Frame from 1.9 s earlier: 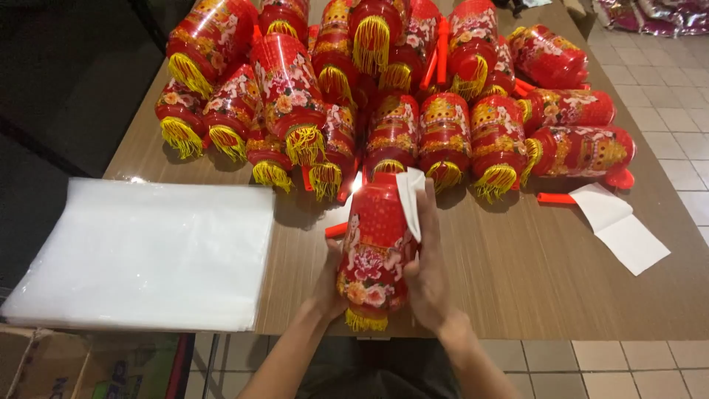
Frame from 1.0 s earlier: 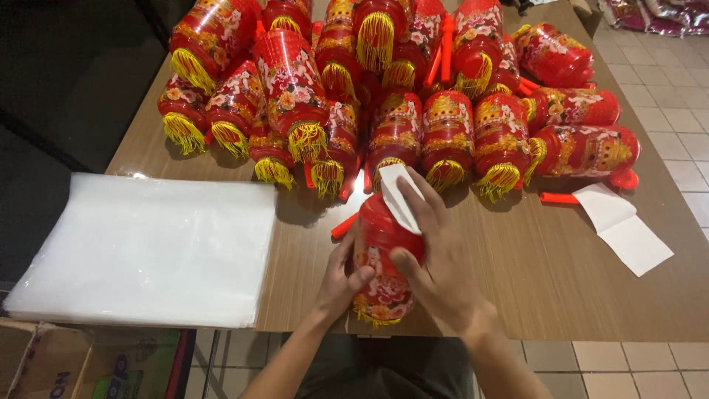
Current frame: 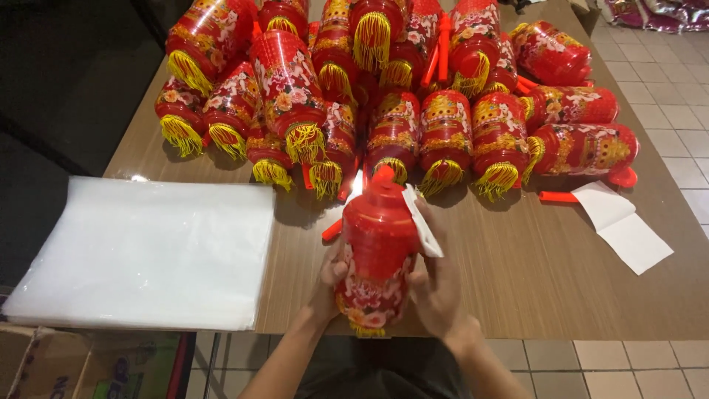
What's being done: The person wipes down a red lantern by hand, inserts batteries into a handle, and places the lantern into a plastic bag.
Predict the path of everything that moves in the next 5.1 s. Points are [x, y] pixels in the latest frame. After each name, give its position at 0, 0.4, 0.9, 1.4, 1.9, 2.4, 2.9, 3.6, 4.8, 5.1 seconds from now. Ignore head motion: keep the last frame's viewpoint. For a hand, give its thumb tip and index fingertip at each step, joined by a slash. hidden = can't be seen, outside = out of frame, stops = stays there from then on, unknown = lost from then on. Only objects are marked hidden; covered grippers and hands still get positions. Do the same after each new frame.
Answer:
red lantern with yellow tassel: [377, 255] [353, 236] [382, 244] [357, 221] [383, 249] [354, 223] [382, 241] [386, 247] [369, 266] [367, 270]
folded white tissue: [422, 222] [393, 262] [412, 211] [375, 268] [406, 213] [378, 263] [422, 211] [417, 208] [434, 204] [428, 202]
left hand: [347, 267]/[376, 233] [317, 236]/[349, 227] [366, 247]/[380, 235] [323, 218]/[346, 209] [366, 254]/[385, 226] [323, 223]/[351, 210] [350, 237]/[373, 218] [356, 239]/[385, 232] [337, 238]/[376, 242] [338, 239]/[376, 244]
right hand: [416, 271]/[417, 205] [374, 329]/[396, 249] [402, 274]/[423, 198] [350, 321]/[377, 254] [404, 275]/[414, 200] [355, 329]/[383, 251] [410, 267]/[408, 216] [399, 267]/[425, 195] [420, 205]/[403, 197] [410, 201]/[396, 207]

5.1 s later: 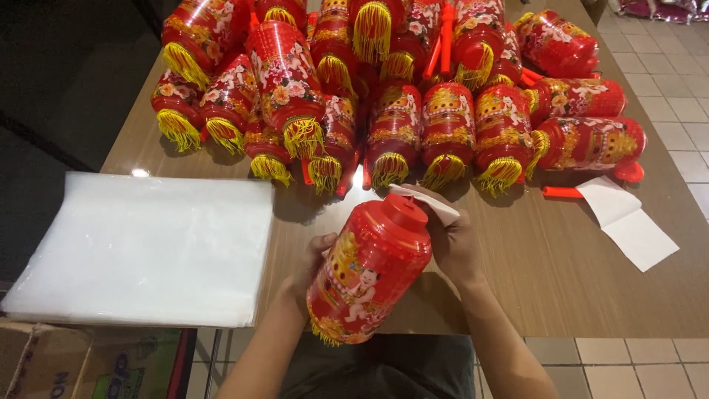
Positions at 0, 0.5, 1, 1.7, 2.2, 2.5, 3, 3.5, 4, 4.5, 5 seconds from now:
red lantern with yellow tassel: [368, 269] [370, 266] [359, 264] [328, 244] [322, 218] [317, 211] [282, 227] stops
folded white tissue: [429, 201] [406, 178] [423, 219] [420, 207] [436, 210] [414, 228] [410, 233] [431, 224] [423, 224] [396, 228] [415, 223]
red handle battery tube: hidden hidden hidden [433, 210] [437, 204] [417, 227] [428, 238] [410, 217] [411, 221] [403, 219] [395, 218]
red handle top piece: hidden hidden hidden hidden hidden [400, 218] [392, 228] [380, 212] [382, 218] [382, 223] [379, 215]
left hand: [338, 237]/[376, 242] [337, 230]/[378, 240] [327, 233]/[367, 232] [301, 204]/[337, 201] [325, 232]/[316, 179] [338, 240]/[336, 177] [388, 229]/[387, 226] [356, 233]/[370, 211] [368, 216]/[375, 222] [380, 221]/[381, 228] [365, 214]/[371, 215]
right hand: [410, 200]/[396, 206] [392, 219]/[412, 177] [406, 214]/[402, 206] [415, 208]/[410, 205] [428, 211]/[432, 198] [403, 228]/[397, 206] [406, 242]/[406, 225] [438, 232]/[434, 220] [426, 233]/[424, 218] [391, 229]/[387, 219] [419, 229]/[412, 217]

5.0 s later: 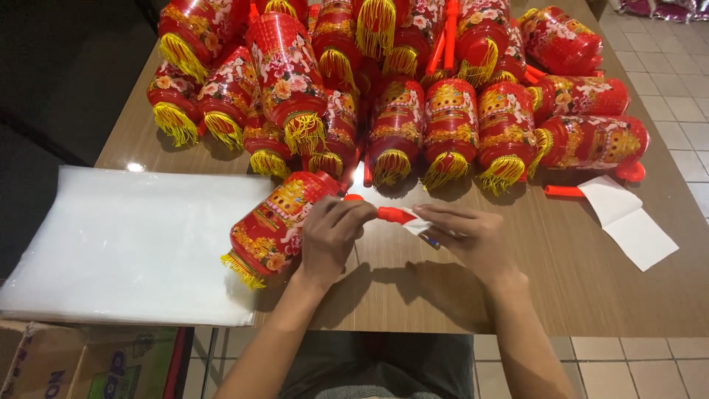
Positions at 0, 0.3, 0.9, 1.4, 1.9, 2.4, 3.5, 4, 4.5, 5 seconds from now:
folded white tissue: [418, 222] [445, 218] [419, 225] [404, 224] [464, 209] [472, 203] [422, 225] [468, 222] [457, 217] [427, 199]
red handle battery tube: [399, 216] [414, 211] [406, 221] [397, 221] [421, 203] [433, 197] [414, 229] [425, 220] [416, 215] [395, 210]
red handle top piece: [382, 213] [381, 210] [386, 218] [385, 219] [377, 207] [392, 215] [392, 226] [382, 216] [379, 216] [371, 213]
left hand: [368, 212]/[374, 213] [369, 209]/[372, 208] [380, 218]/[381, 214] [381, 218]/[381, 216] [363, 210]/[368, 207] [378, 220]/[389, 211] [377, 221]/[390, 222] [369, 214]/[376, 212] [378, 220]/[377, 209] [372, 218]/[369, 206]
right hand: [422, 227]/[415, 216] [451, 225]/[447, 210] [417, 229]/[414, 218] [404, 227]/[400, 219] [456, 207]/[457, 197] [459, 202]/[466, 189] [394, 231]/[388, 215] [438, 230]/[441, 208] [439, 221]/[433, 210] [428, 222]/[408, 212]

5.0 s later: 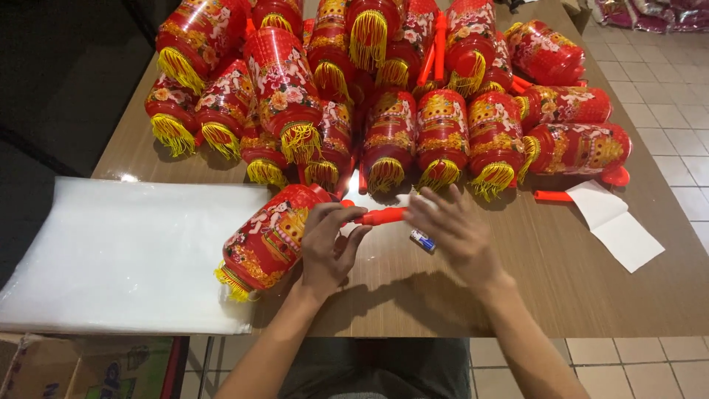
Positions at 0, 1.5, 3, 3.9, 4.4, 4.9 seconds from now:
folded white tissue: [421, 204] [463, 207] stops
red handle battery tube: [390, 215] [414, 233] [412, 232] [413, 225] [409, 229] [410, 236]
red handle top piece: [367, 218] [385, 233] [384, 231] [390, 227] [391, 230] [392, 238]
left hand: [368, 223]/[365, 212] [384, 237]/[378, 228] [388, 240]/[378, 230] [396, 233]/[382, 225] [397, 236]/[384, 225] [407, 259]/[402, 210]
right hand: [422, 226]/[403, 216] [418, 235]/[413, 223] [421, 235]/[417, 227] [423, 227]/[425, 226] [413, 232]/[409, 219] [404, 235]/[406, 207]

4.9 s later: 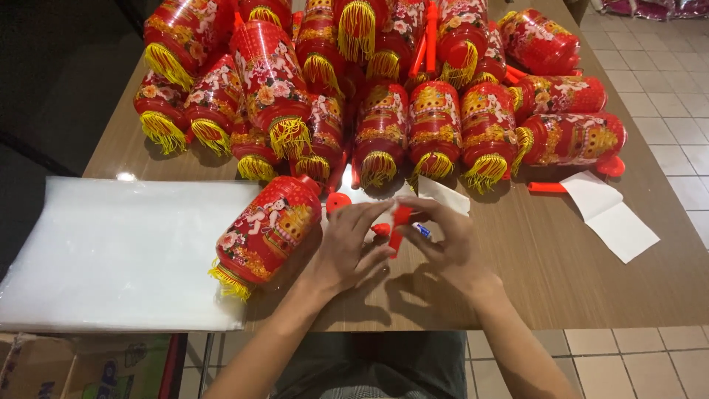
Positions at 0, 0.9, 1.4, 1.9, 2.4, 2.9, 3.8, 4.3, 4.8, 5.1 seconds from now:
red handle battery tube: [399, 229] [380, 217] [380, 221] [370, 206] [377, 215] [380, 216] [419, 208] [413, 223] [408, 229] [411, 230]
red handle top piece: [380, 229] [380, 229] [380, 229] [380, 229] [380, 229] [380, 229] [381, 235] [365, 217] [370, 223] [375, 225]
blue and white battery: [422, 231] [407, 209] [399, 197] hidden hidden hidden hidden hidden hidden hidden
blue and white battery: [415, 238] [415, 238] [415, 238] [368, 303] [426, 174] [399, 198] [428, 181] [394, 211] [385, 224] hidden
left hand: [396, 252]/[391, 203] [379, 231]/[378, 203] [383, 233]/[385, 207] [364, 221]/[362, 195] [377, 228]/[375, 201] [380, 230]/[383, 204] [385, 243]/[386, 225] [371, 224]/[374, 207] [374, 228]/[379, 213] [378, 227]/[384, 213]
right hand: [393, 229]/[395, 200] [427, 195]/[432, 172] [394, 206]/[400, 185] [350, 317]/[353, 284] [439, 171]/[443, 160] [403, 194]/[408, 184] [422, 203]/[421, 182] [402, 224]/[405, 210] [392, 237]/[394, 223] [393, 236]/[397, 224]

